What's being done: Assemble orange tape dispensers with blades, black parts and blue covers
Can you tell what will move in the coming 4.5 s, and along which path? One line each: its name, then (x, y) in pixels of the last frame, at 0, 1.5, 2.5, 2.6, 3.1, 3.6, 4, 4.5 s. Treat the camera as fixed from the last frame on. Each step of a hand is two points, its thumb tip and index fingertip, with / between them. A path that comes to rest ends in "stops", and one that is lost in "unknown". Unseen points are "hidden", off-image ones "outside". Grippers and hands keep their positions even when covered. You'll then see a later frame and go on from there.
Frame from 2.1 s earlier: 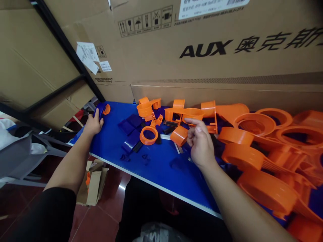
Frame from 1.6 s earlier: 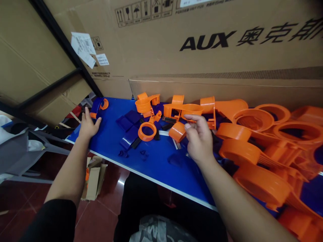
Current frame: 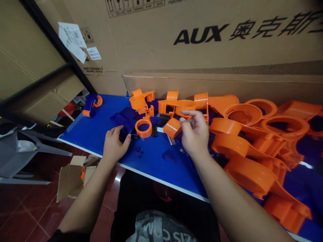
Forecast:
serrated metal blade: hidden hidden hidden hidden (167, 114) (178, 123) (176, 125) (182, 129)
left hand: (129, 134)/(124, 125) (121, 137)/(119, 131) (161, 129)/(159, 130) (162, 126)/(160, 127) (163, 112)/(161, 114) (163, 123)/(159, 115) (128, 135)/(125, 126) unknown
right hand: (181, 117)/(182, 114) (181, 118)/(181, 114) (181, 117)/(181, 114) (181, 117)/(182, 114) (180, 115)/(181, 113) (184, 111)/(181, 120) (185, 113)/(179, 122) (189, 118)/(183, 124)

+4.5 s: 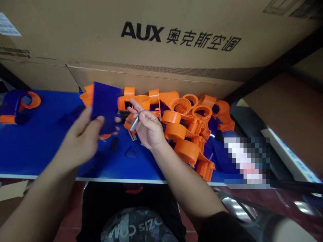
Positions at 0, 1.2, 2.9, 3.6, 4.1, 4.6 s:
orange tape dispenser frame: (130, 123) (130, 123) hidden (142, 131) (138, 135) (136, 136)
serrated metal blade: (135, 124) (122, 103) (118, 113) (114, 102) (129, 110) (133, 114)
right hand: (139, 112)/(136, 118) (142, 106)/(142, 103) unknown

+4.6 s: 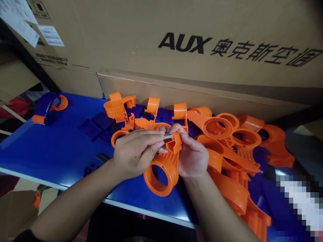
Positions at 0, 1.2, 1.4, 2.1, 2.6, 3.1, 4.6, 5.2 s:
orange tape dispenser frame: (166, 163) (158, 160) (162, 160) (164, 178) (162, 184) (162, 184) (162, 182) (166, 171)
serrated metal blade: (168, 138) (162, 137) (166, 143) (177, 151) (176, 154) (170, 148) (171, 147) (177, 143)
left hand: (161, 141)/(167, 139) (157, 136)/(158, 128) (160, 143)/(163, 134) (175, 145)/(166, 145) (172, 147)/(174, 149) (163, 145)/(162, 148) (170, 147)/(175, 143) (128, 135)/(128, 130)
right hand: (181, 131)/(174, 133) (179, 129)/(173, 136) (183, 126)/(178, 138) (170, 139)/(162, 134) (166, 141)/(158, 142) (162, 137)/(157, 149) (162, 136)/(163, 145) (168, 132)/(174, 144)

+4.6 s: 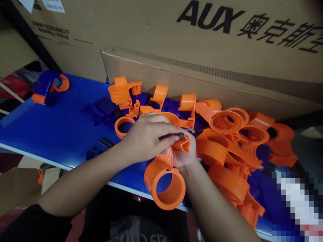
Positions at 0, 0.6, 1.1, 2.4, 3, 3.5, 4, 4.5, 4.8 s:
orange tape dispenser frame: (167, 169) (171, 158) (170, 161) (178, 154) (164, 164) (176, 163) (194, 151) (190, 154) (186, 151)
serrated metal blade: (179, 136) (185, 132) (185, 136) hidden hidden hidden hidden hidden hidden
black plastic roller: hidden (136, 152) (147, 138) hidden (180, 143) (186, 145) (193, 149) (187, 149) (184, 145)
left hand: (177, 136)/(184, 132) (136, 119)/(135, 114) (142, 145)/(142, 138) (184, 147)/(187, 145) (179, 147)/(182, 141) (188, 145)/(189, 144) (190, 149)/(188, 156) (182, 150)/(181, 157) (182, 146)/(181, 154)
right hand: (169, 124)/(169, 134) (177, 121)/(181, 134) (180, 122)/(183, 136) (177, 126)/(179, 132) (178, 126)/(178, 133) (181, 127)/(181, 134) (188, 127)/(182, 132) (184, 129)/(178, 134) (181, 129)/(175, 134)

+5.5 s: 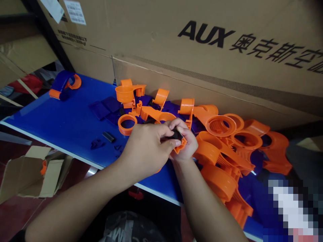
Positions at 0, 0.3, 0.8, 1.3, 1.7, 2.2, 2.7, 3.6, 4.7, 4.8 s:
orange tape dispenser frame: (179, 145) (177, 145) (160, 150) (168, 146) (167, 141) (166, 141) (165, 142) (167, 143) (162, 151) (162, 150)
black plastic roller: (175, 136) (173, 136) (180, 134) (187, 132) (188, 128) (187, 128) (184, 129) (182, 130) hidden hidden
small blue plastic cover: (118, 149) (118, 149) (118, 149) (118, 149) (118, 149) (118, 149) (128, 148) hidden (192, 139) (194, 139)
left hand: (176, 139)/(176, 142) (176, 139)/(176, 143) (179, 132)/(175, 123) (114, 154)/(113, 146) (121, 154)/(120, 144) (124, 154)/(126, 149) (128, 149)/(126, 147) (154, 148)/(157, 150) (167, 135)/(173, 133) (169, 135)/(176, 131)
right hand: (178, 125)/(172, 129) (177, 126)/(171, 130) (179, 123)/(173, 129) (190, 121)/(183, 128) (193, 121)/(188, 127) (192, 121)/(186, 126) (189, 121)/(183, 127) (186, 123)/(182, 127) (180, 123)/(175, 128) (181, 124)/(175, 129)

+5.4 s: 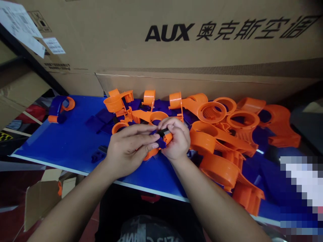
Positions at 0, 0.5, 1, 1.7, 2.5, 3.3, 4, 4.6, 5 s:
orange tape dispenser frame: (157, 147) (164, 143) (165, 142) (157, 148) (164, 150) (166, 147) (157, 146) (155, 149) (152, 154)
black plastic roller: (164, 132) (163, 135) (162, 135) (162, 134) (161, 142) (164, 138) (161, 133) (158, 134) (156, 141)
small blue plastic cover: (159, 141) (157, 144) (157, 143) (155, 142) (153, 148) (155, 144) (154, 142) (151, 142) (151, 148)
left hand: (156, 143)/(160, 137) (156, 147)/(158, 139) (159, 149)/(158, 138) (156, 142)/(155, 140) (160, 158)/(155, 141) (168, 150)/(158, 136) (149, 120)/(151, 115) (160, 152)/(153, 129) (163, 152)/(152, 143)
right hand: (169, 124)/(163, 131) (169, 126)/(163, 133) (168, 126)/(163, 133) (167, 130)/(161, 137) (168, 136)/(161, 141) (169, 131)/(162, 137) (166, 129)/(159, 134) (162, 129)/(157, 135) (159, 134)/(155, 141)

